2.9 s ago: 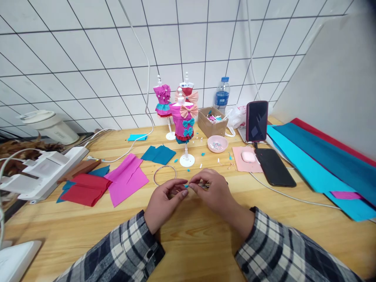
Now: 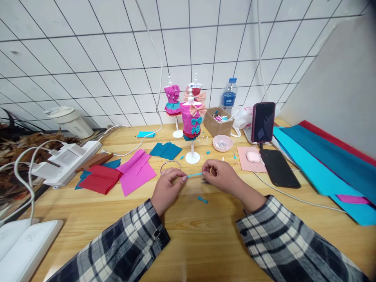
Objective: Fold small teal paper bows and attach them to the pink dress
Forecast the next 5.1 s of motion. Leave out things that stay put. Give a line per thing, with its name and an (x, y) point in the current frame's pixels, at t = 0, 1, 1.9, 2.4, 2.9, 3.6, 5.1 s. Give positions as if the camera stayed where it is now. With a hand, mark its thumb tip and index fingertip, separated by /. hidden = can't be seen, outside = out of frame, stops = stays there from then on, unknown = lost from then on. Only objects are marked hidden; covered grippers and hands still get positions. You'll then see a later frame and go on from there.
thin teal paper strip: (194, 175) (193, 186) (194, 179) (191, 178) (191, 175) (191, 183) (209, 172)
left hand: (186, 177)/(186, 179) (188, 182)/(196, 176) (188, 181)/(188, 183) (188, 180)/(188, 182) (187, 179)/(186, 181) (189, 183)/(189, 187) (202, 203)/(205, 192)
right hand: (205, 174)/(205, 175) (199, 184)/(197, 185) (200, 179)/(201, 181) (192, 175)/(192, 177) (192, 175)/(194, 176) (195, 183)/(193, 184) (208, 167)/(209, 167)

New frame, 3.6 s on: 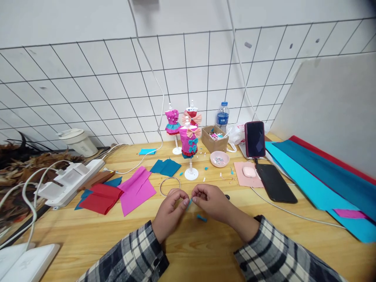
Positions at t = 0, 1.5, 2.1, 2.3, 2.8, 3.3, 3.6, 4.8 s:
small folded teal paper bow: (202, 219) (202, 218) (192, 200) (187, 194) stops
thin teal paper strip: (191, 201) (206, 189) (209, 203) (193, 201) (187, 199) hidden hidden hidden
left hand: (189, 200)/(188, 205) (202, 221)/(205, 210) (191, 201)/(191, 201) (188, 194)/(186, 190) (186, 195)/(175, 196) (184, 195)/(177, 198) (183, 194)/(174, 198) (183, 196)/(175, 203)
right hand: (195, 200)/(193, 201) (206, 184)/(207, 184) (198, 193)/(199, 194) (191, 201)/(190, 198) (186, 202)/(185, 195) (186, 199)/(190, 197) stops

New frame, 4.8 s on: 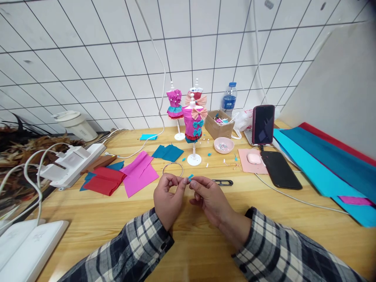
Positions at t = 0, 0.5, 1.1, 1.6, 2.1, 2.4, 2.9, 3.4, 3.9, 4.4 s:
left hand: (186, 179)/(177, 186) (185, 179)/(176, 187) (186, 180)/(178, 187) (186, 181)/(178, 189) (188, 182)/(188, 184) (189, 181)/(188, 183) (189, 181)/(190, 186) (190, 183)/(190, 183) stops
right hand: (191, 182)/(192, 181) (189, 183)/(188, 178) (190, 183)/(187, 175) (190, 183)/(189, 181) (193, 180)/(193, 179) (192, 181)/(193, 183) (190, 184)/(187, 178) (191, 180)/(193, 180) stops

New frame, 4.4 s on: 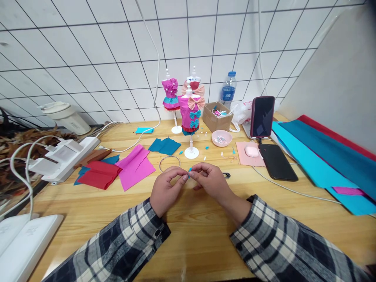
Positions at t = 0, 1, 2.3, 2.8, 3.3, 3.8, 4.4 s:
left hand: (188, 176)/(189, 177) (190, 177)/(188, 177) (191, 177)/(191, 177) (186, 174)/(186, 176) (185, 172)/(186, 168) (185, 172)/(186, 174) (186, 172)/(184, 174)
right hand: (188, 173)/(190, 172) (219, 156)/(208, 146) (194, 177)/(193, 177) (191, 175)/(192, 174) (190, 175)/(191, 176) (191, 174)/(190, 174) (190, 175)/(189, 171)

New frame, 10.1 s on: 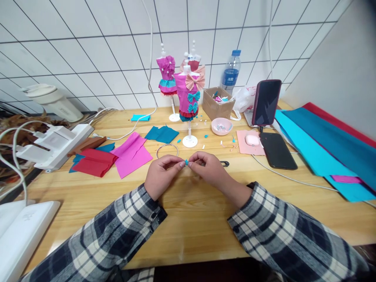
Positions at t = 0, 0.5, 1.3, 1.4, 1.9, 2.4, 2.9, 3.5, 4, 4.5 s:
left hand: (186, 163)/(184, 163) (185, 162)/(183, 162) (190, 166)/(188, 165) (191, 169)/(188, 167) (189, 164)/(188, 165) (188, 169)/(184, 171) (190, 167)/(185, 168) (186, 160)/(182, 161) (189, 167)/(186, 166) (186, 167)/(184, 167)

